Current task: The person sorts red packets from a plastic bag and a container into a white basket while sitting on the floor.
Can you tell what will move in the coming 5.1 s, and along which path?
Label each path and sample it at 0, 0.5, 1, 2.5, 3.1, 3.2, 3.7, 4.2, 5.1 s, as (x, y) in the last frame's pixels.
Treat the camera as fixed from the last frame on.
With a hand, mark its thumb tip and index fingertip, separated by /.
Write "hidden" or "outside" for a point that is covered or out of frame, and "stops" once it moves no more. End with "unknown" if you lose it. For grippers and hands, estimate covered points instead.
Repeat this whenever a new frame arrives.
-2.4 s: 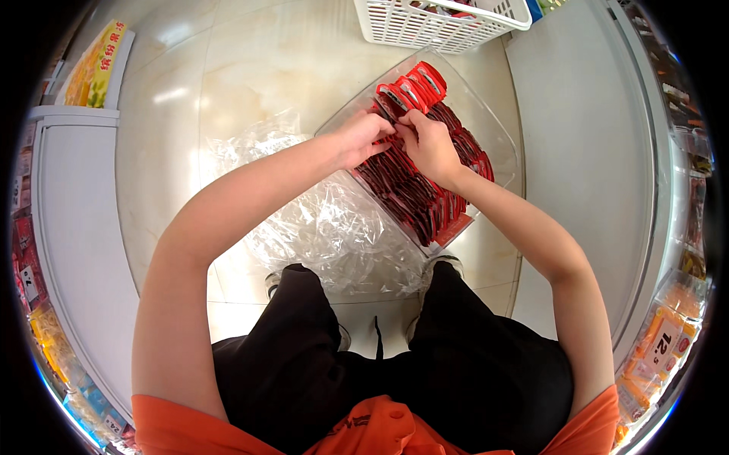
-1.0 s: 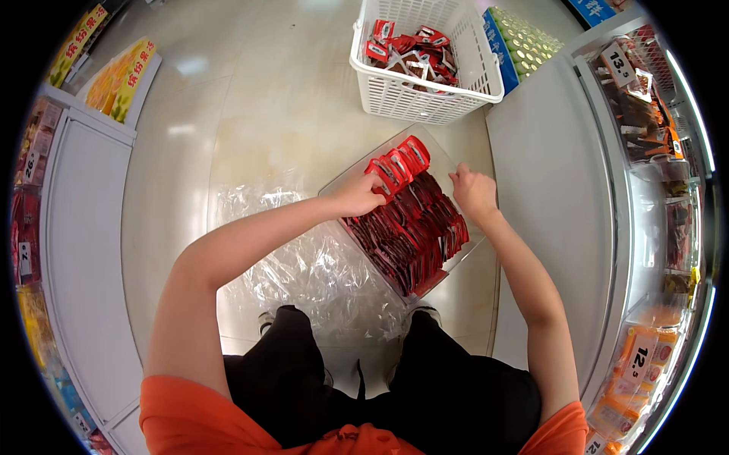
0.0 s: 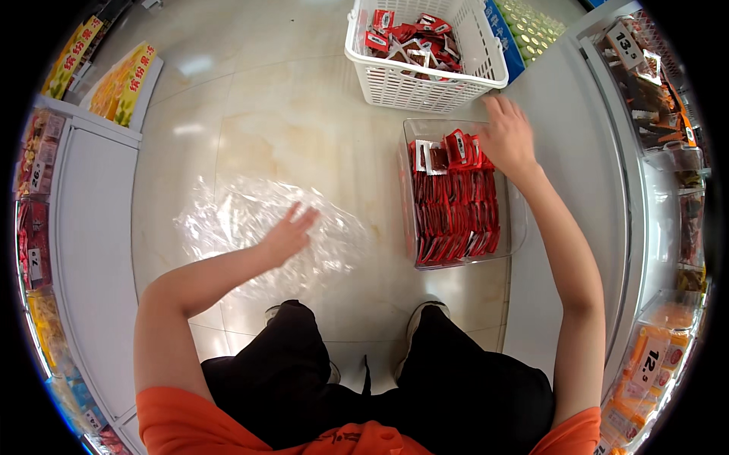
white plastic basket: (424, 51) (395, 48) (292, 107) (297, 146) (293, 151) (292, 149) (293, 154) (291, 154) (277, 147)
clear plastic bag: (268, 233) (226, 253) (213, 278) (204, 85) stops
few red snack packets: hidden (468, 72) (468, 72) (461, 57) (459, 72) (461, 72) (432, 9) hidden hidden
left hand: (283, 252)/(302, 234) (250, 270)/(258, 237) (237, 283)/(228, 255) (200, 68)/(217, 44) (197, 70)/(213, 49) (199, 68)/(216, 48) (197, 72)/(210, 55) (191, 79)/(199, 65) (189, 75)/(196, 76)
right hand: (483, 124)/(487, 104) (357, 68)/(364, 67) (266, 202)/(272, 189) (457, 61)/(483, 65) (449, 78)/(454, 65) (458, 81)/(460, 71) (437, 2)/outside outside (427, 31)/(446, 17)

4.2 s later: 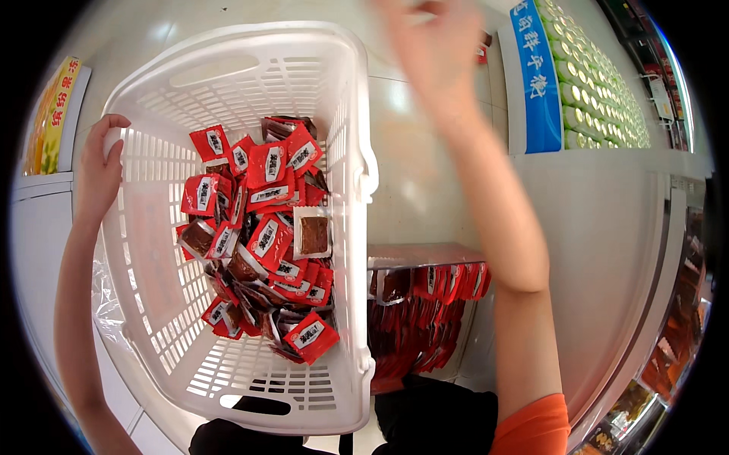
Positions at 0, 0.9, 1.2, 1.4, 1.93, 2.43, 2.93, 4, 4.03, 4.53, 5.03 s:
white plastic basket: (245, 227) (225, 227) (239, 229) (239, 230) (242, 233) (255, 253) (235, 318) (236, 337) (236, 335) (240, 300) (271, 346)
clear bin of red packets: (424, 313) (424, 313) (424, 313) (424, 313) (424, 313) (424, 313) (424, 313) (426, 320) (421, 323) (372, 349) (370, 352)
few red and silver snack packets: (483, 48) (476, 35) (467, 44) (466, 47) (423, 76) (417, 96) (336, 233) (500, 294) (495, 293) hidden hidden
left hand: (115, 147)/(121, 123) (109, 148)/(117, 146) (110, 146)/(119, 143) (112, 143)/(123, 137) (118, 128)/(130, 119) (112, 138)/(99, 117) (297, 410)/(315, 409) (304, 352)/(298, 345) (302, 351)/(298, 344) (308, 310)/(318, 275) (295, 360)/(307, 341)
right hand: (375, 7)/outside (455, 39)/(486, 28) (455, 42)/(480, 40) (455, 45)/(478, 49) (427, 84)/(432, 78) (312, 86)/(313, 48) (318, 237)/(316, 206) (490, 279)/(500, 273) (487, 280)/(496, 272) (374, 289)/(377, 275) (430, 305)/(444, 300)

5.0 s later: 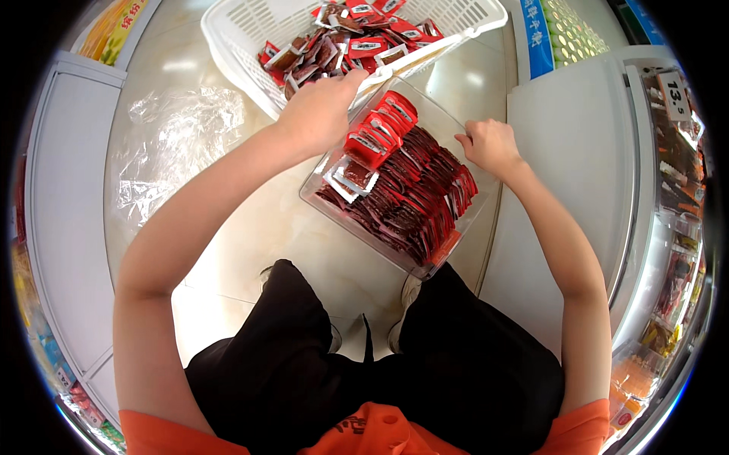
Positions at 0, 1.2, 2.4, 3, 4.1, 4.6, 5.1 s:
white plastic basket: (342, 40) (288, 101) stops
few red and silver snack packets: hidden (431, 161) (382, 173) hidden hidden hidden hidden
left hand: (338, 101)/(360, 79) (349, 201)/(332, 197) (352, 184)/(359, 144) (363, 195)/(360, 166) (365, 187)/(369, 162) stops
right hand: (461, 139)/(474, 141) (429, 185)/(432, 175) (392, 180)/(400, 179) (373, 178)/(389, 179) (428, 142)/(440, 142) (441, 162)/(444, 143) (441, 191)/(439, 189)

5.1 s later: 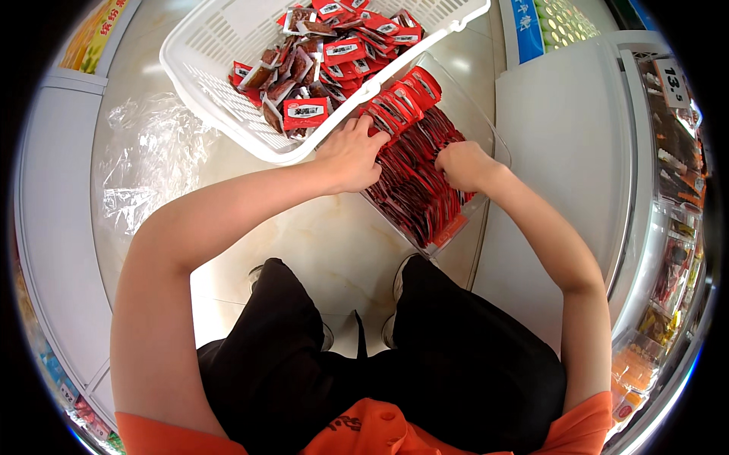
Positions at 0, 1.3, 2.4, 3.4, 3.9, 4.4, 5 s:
handful of red snack packets: hidden hidden (303, 113) (486, 66) (436, 156) (437, 152) (402, 153)
left hand: (371, 165)/(380, 139) (367, 172)/(364, 144) (383, 181)/(393, 147) (377, 174)/(374, 154) (368, 169)/(376, 147) (370, 171)/(393, 142) (369, 158)/(371, 140)
right hand: (451, 173)/(449, 172) (387, 155)/(399, 159) (321, 127)/(270, 105) (484, 78)/(478, 40) (447, 136)/(443, 145) (469, 129)/(471, 132) (402, 166)/(408, 169)

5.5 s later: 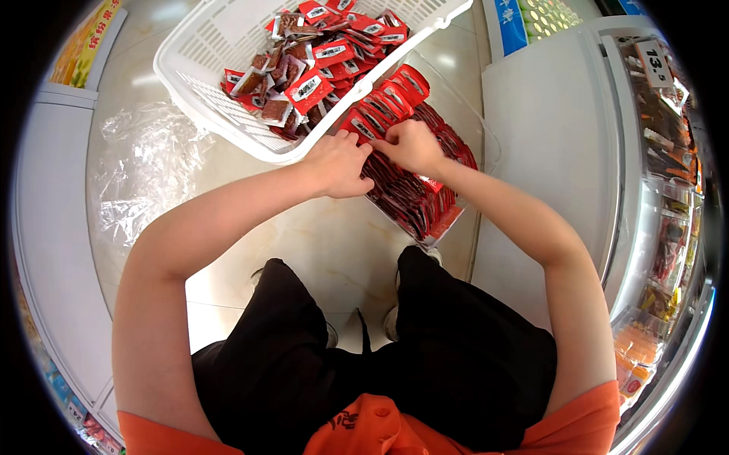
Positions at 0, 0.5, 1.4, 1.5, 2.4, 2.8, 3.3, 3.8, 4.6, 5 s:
handful of red snack packets: (402, 147) (407, 146) (392, 173) (385, 163) (418, 155) (407, 169) (367, 152) (433, 169) (350, 138) hidden
left hand: (362, 181)/(358, 152) (361, 181)/(362, 149) (353, 178)/(345, 172) (354, 178)/(346, 172) (363, 184)/(353, 150) (361, 184)/(339, 166) (365, 184)/(343, 171) (363, 178)/(350, 155) (380, 189)/(342, 176) (378, 184)/(347, 159)
right hand: (376, 144)/(391, 149) (413, 161)/(418, 123) (410, 180)/(416, 186) (400, 166)/(404, 173) (417, 155)/(425, 131) (415, 164)/(421, 162) (370, 141)/(368, 153) (442, 174)/(446, 162) (364, 145)/(365, 159) (376, 125)/(390, 134)

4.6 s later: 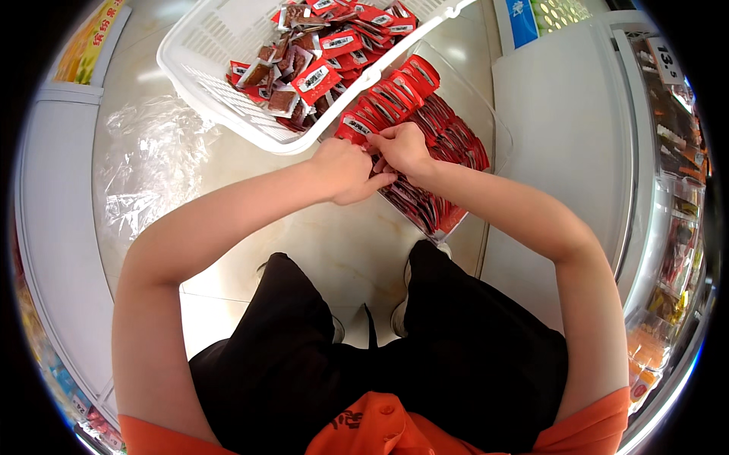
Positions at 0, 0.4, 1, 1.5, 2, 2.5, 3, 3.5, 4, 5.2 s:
handful of red and brown snack packets: hidden hidden hidden (308, 107) (275, 56) outside (480, 31) (444, 133) (430, 148) (440, 159)
left hand: (389, 182)/(350, 168) (387, 176)/(355, 152) (390, 177)/(369, 153) (399, 178)/(406, 156) (392, 177)/(365, 154) (380, 174)/(356, 152) (381, 173)/(357, 150) (378, 172)/(362, 147) (371, 169)/(351, 151) (373, 175)/(348, 155)
right hand: (372, 137)/(374, 151) (384, 116)/(398, 125) (279, 66)/(294, 56) (287, 118)/(296, 101) (276, 45)/(285, 35) outside (505, 16)/(492, 14) (440, 166)/(441, 139) (430, 150)/(428, 122) (415, 131)/(412, 122)

